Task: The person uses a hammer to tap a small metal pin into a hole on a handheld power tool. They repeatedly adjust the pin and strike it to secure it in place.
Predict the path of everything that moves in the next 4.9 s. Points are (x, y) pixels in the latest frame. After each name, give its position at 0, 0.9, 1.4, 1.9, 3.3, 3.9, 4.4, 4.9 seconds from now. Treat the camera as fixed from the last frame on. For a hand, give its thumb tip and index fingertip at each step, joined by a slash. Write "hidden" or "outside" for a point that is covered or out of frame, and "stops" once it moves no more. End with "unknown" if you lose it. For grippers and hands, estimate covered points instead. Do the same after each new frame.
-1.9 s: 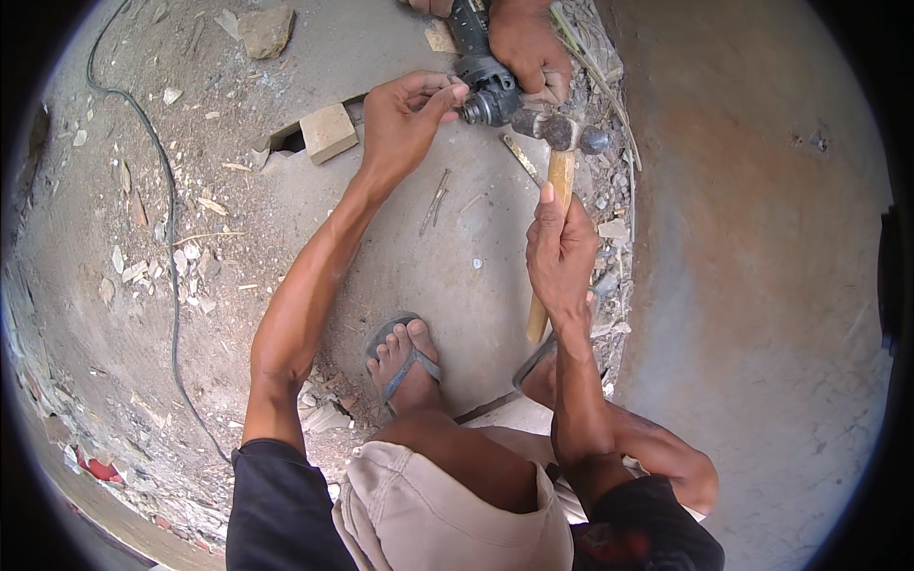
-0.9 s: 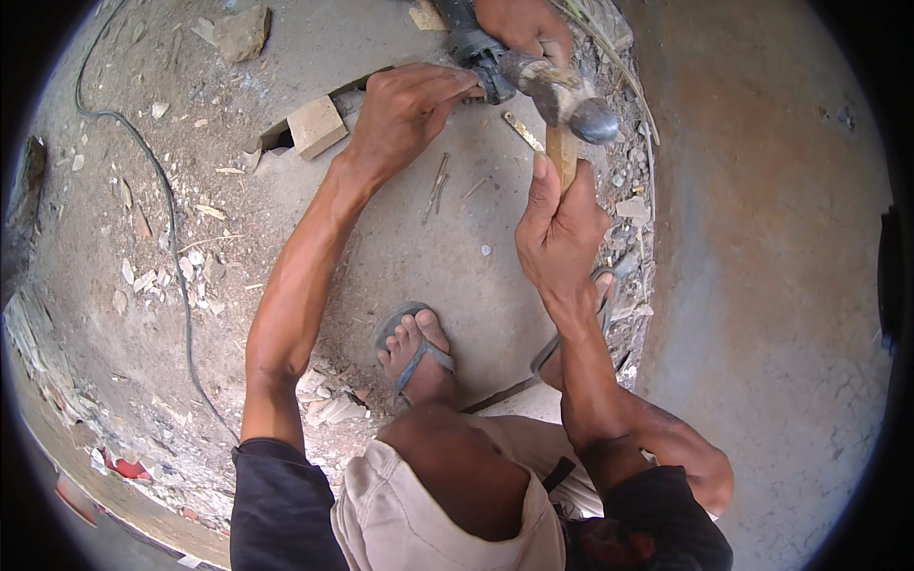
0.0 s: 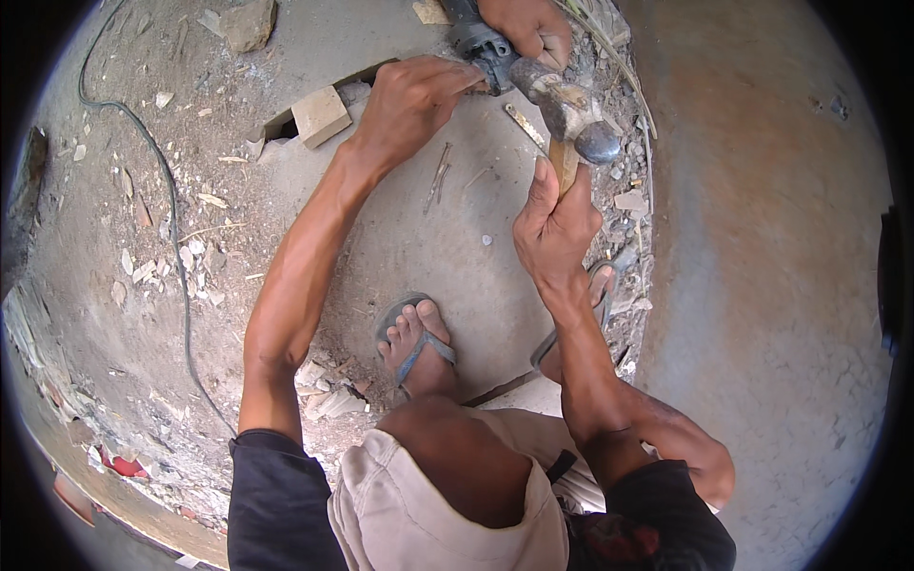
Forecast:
ball-peen hammer with wooden handle: (563, 160) (550, 177) (549, 175) (546, 182) (538, 185) (536, 185) (543, 186) (575, 199)
small metal pin (nail): hidden (442, 87) (444, 89) (445, 92) (429, 95) (417, 73) (420, 109) (525, 126)
left hand: (457, 88)/(473, 75) (456, 94)/(449, 79) (463, 93)/(446, 78) (459, 84)/(460, 101) (459, 91)/(453, 86) (427, 65)/(436, 72) (397, 103)/(407, 95) (514, 128)/(518, 122)
right hand: (525, 157)/(541, 171) (547, 174)/(534, 204) (542, 176)/(532, 205) (529, 188)/(535, 215) (524, 197)/(545, 217) (520, 197)/(541, 214) (532, 188)/(531, 206) (562, 202)/(550, 220)

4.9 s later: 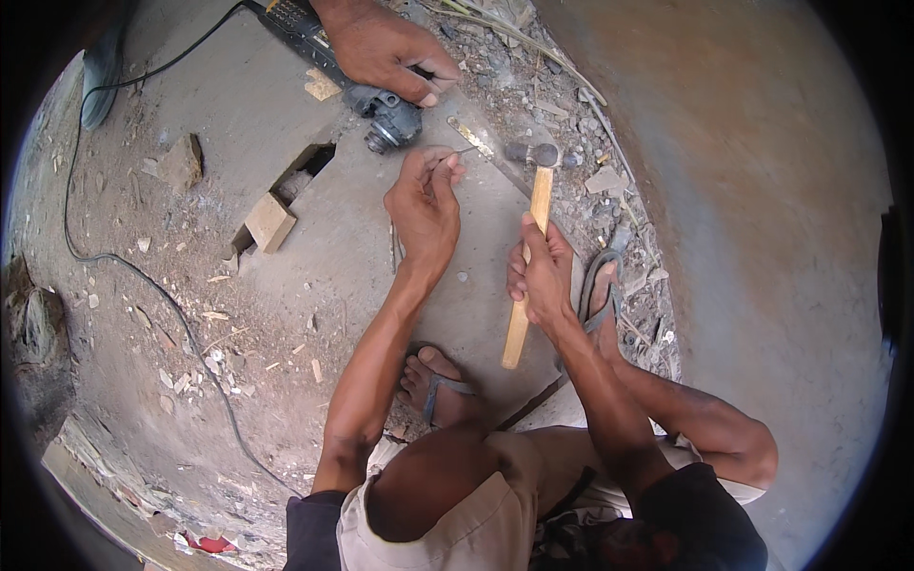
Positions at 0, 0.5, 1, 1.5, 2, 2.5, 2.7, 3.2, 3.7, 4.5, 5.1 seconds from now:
ball-peen hammer with wooden handle: (538, 206) (520, 261) (529, 190) (529, 165) (526, 163) (527, 160) (528, 161) (537, 162) (550, 161) (531, 162) (529, 166)
small metal pin (nail): (458, 154) (480, 145) (467, 146) stops
thin hacksaw blade: (514, 177) (546, 198) (513, 218) stops
left hand: (448, 161)/(451, 153) (471, 154)/(471, 146) (460, 154)/(459, 147) stops
right hand: (526, 214)/(521, 235) (516, 269)/(514, 293) (523, 222)/(522, 231) (528, 197)/(525, 192) (528, 194)/(536, 172) (528, 190)/(535, 167) (528, 193)/(537, 168) (529, 196)/(540, 170) (536, 194)/(551, 166) (528, 194)/(540, 168) (524, 197)/(529, 188)

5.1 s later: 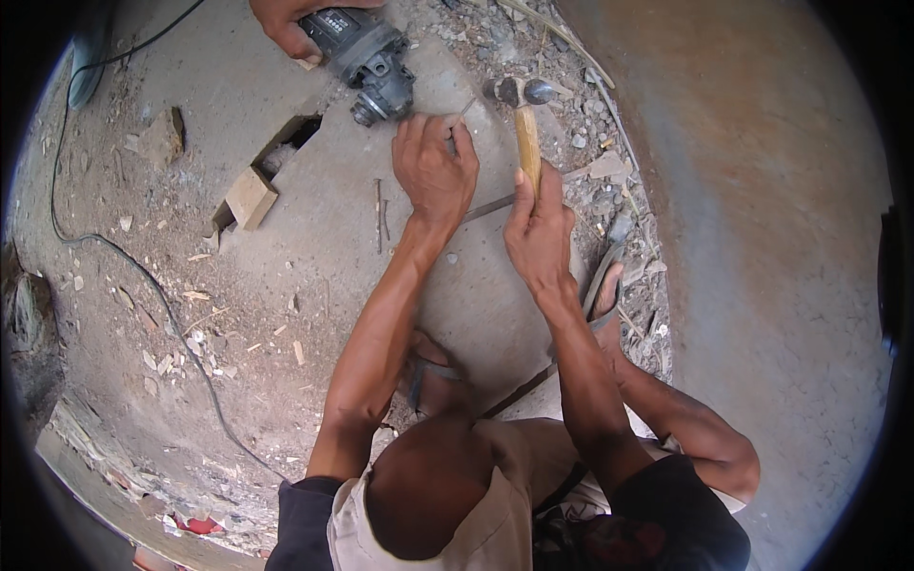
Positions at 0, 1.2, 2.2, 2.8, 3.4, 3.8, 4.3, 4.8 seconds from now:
ball-peen hammer with wooden handle: (528, 144) (549, 138) (565, 144) (520, 142) (524, 137) (527, 130) stops
right hand: (522, 177)/(528, 168) (532, 166)/(540, 183) (536, 166)/(540, 186) (514, 166)/(526, 185) (516, 163)/(527, 182) (519, 155)/(530, 177) (512, 159)/(524, 179) (520, 153)/(532, 173)

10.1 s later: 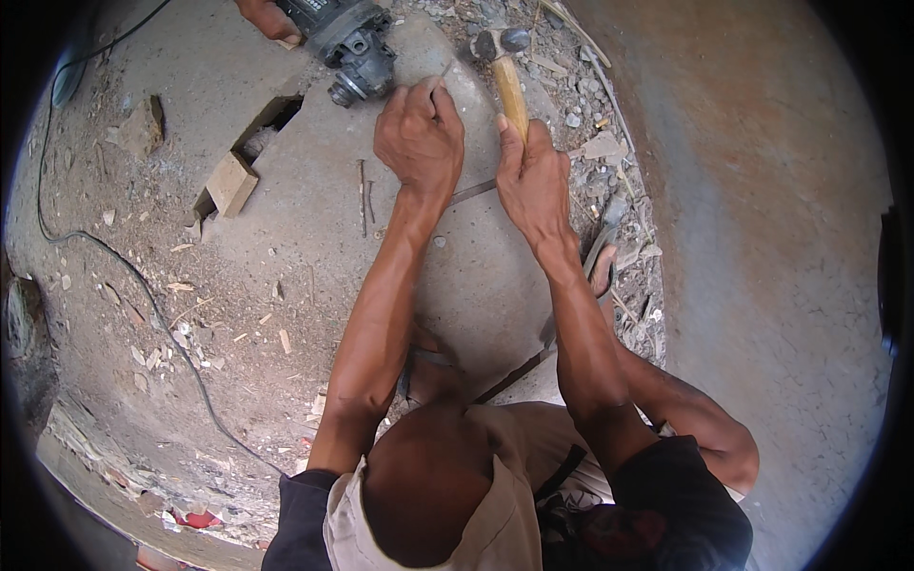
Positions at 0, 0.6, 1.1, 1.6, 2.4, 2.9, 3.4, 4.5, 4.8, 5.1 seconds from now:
ball-peen hammer with wooden handle: (511, 96) (504, 98) (498, 101) (505, 91) (494, 95) (506, 95) (533, 92) (501, 91) (540, 85) (512, 91)

